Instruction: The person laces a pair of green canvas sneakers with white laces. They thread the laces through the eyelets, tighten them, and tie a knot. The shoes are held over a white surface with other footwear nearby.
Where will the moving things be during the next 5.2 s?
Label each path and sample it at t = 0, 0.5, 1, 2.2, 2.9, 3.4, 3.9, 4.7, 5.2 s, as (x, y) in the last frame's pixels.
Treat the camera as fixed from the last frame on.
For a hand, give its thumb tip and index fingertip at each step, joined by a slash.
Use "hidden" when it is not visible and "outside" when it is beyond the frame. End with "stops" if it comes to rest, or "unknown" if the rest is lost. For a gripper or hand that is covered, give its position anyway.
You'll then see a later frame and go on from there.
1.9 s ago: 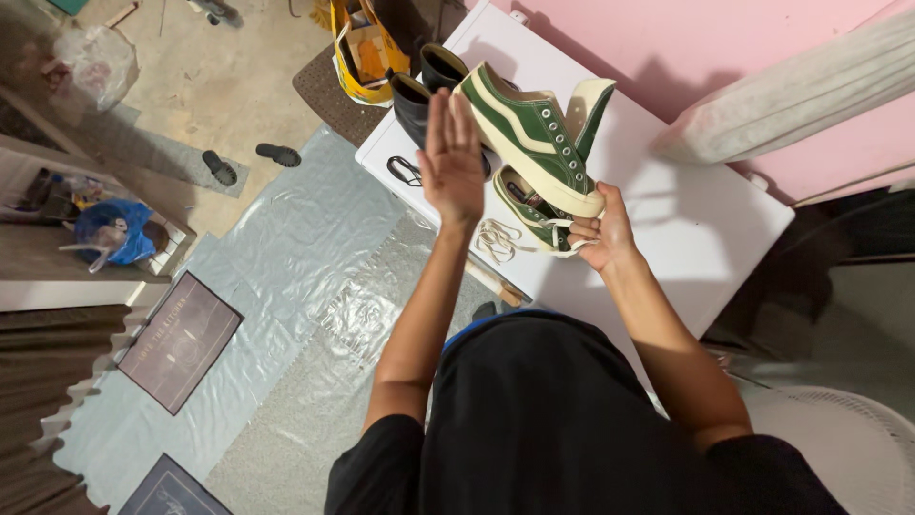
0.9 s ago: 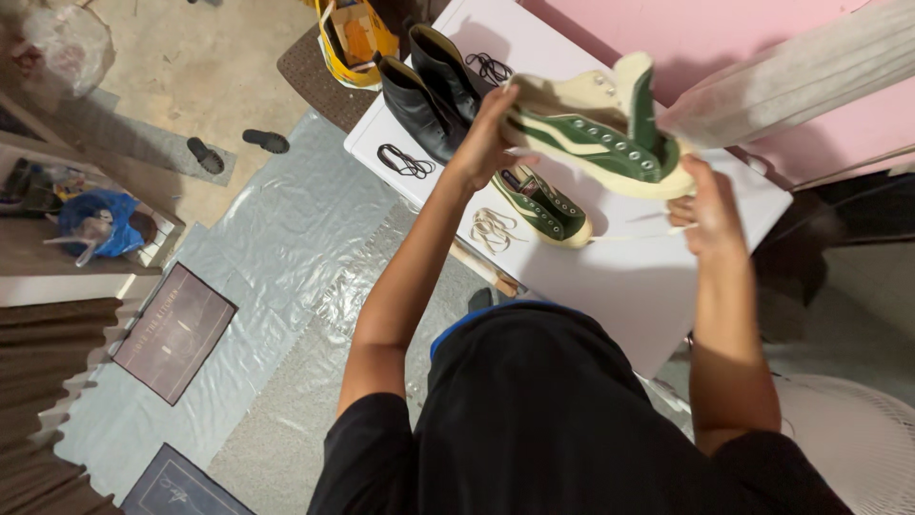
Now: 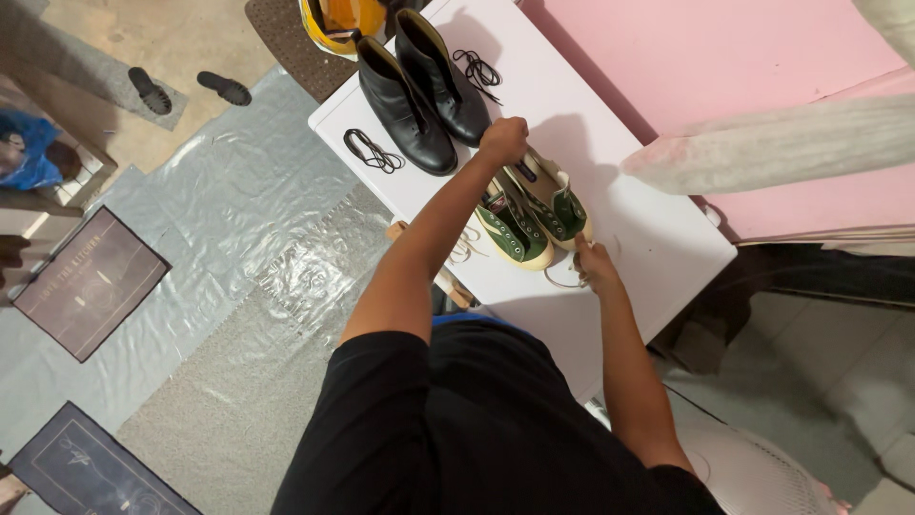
green canvas sneaker: (550, 197) (531, 215) stops
white shoelace: (569, 273) (600, 267) (552, 242) (518, 244) (593, 157) (551, 159) (551, 159) hidden hidden
left hand: (522, 139)/(524, 136) (522, 136)/(518, 134) (557, 277)/(555, 272) (480, 253)/(493, 265) (389, 293)/(400, 286) (404, 272)/(414, 268) (414, 220)/(399, 191) (418, 302)/(376, 267) (410, 293)/(366, 259)
right hand: (572, 223)/(570, 246) (597, 226)/(600, 244) (544, 209)/(518, 234) (554, 235)/(528, 251) (564, 126)/(560, 129) (553, 135)/(547, 133) (545, 203)/(555, 180) (509, 311)/(541, 268) (508, 312)/(546, 268)

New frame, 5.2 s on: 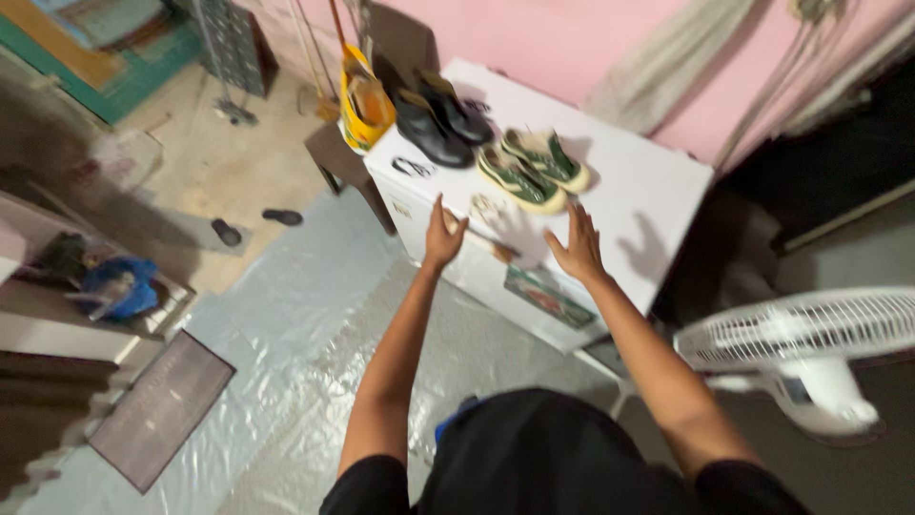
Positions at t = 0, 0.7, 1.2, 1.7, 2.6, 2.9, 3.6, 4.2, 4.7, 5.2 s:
green canvas sneaker: (520, 180) (520, 180) (520, 180) (520, 180) (520, 180) (520, 180) (520, 180) (530, 137) (523, 95) (476, 70)
white shoelace: (488, 212) (488, 212) (488, 212) (488, 212) (488, 212) (488, 212) (488, 212) (488, 212) (488, 212) (507, 177)
left hand: (467, 214)/(438, 187) (459, 215)/(429, 188) (454, 226)/(421, 197) (432, 231)/(396, 205) (478, 205)/(449, 177) (497, 176)/(469, 146) (506, 133)/(486, 106) (511, 114)/(494, 93) (478, 86)/(485, 81) (430, 66)/(468, 60)
right hand: (542, 234)/(571, 199) (539, 234)/(571, 201) (529, 241)/(559, 206) (499, 240)/(524, 200) (544, 224)/(573, 188) (556, 201)/(589, 167) (544, 163)/(576, 128) (547, 185)/(573, 144) (538, 145)/(569, 114) (526, 190)/(528, 180)

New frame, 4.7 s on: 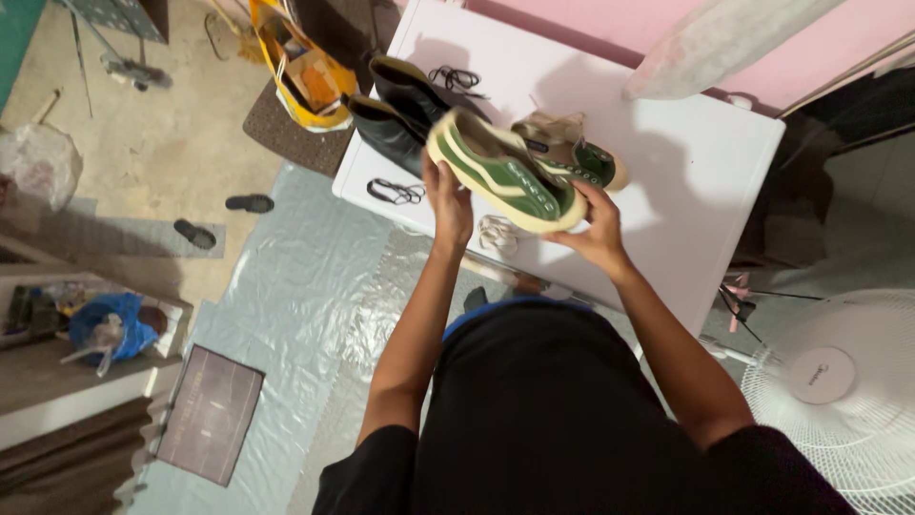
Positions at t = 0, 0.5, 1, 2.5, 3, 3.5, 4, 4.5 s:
green canvas sneaker: (506, 175) (437, 166) (430, 163) (450, 126) (437, 128) (419, 135) (395, 119) (399, 120)
white shoelace: (497, 236) (502, 234) (509, 213) (491, 242) (484, 232) (481, 201) (492, 197) (469, 177)
left hand: (442, 167)/(445, 147) (375, 169)/(418, 138) (373, 172)/(410, 141) (395, 125)/(453, 106) (381, 137)/(426, 115) (360, 171)/(390, 119) (344, 155)/(361, 99) (341, 156)/(363, 91)
right hand: (543, 235)/(568, 179) (527, 240)/(525, 228) (587, 154)/(582, 142) (498, 192)/(492, 178) (499, 198)/(494, 175) (485, 217)/(492, 219) (709, 410)/(705, 424) (496, 246)/(493, 241)

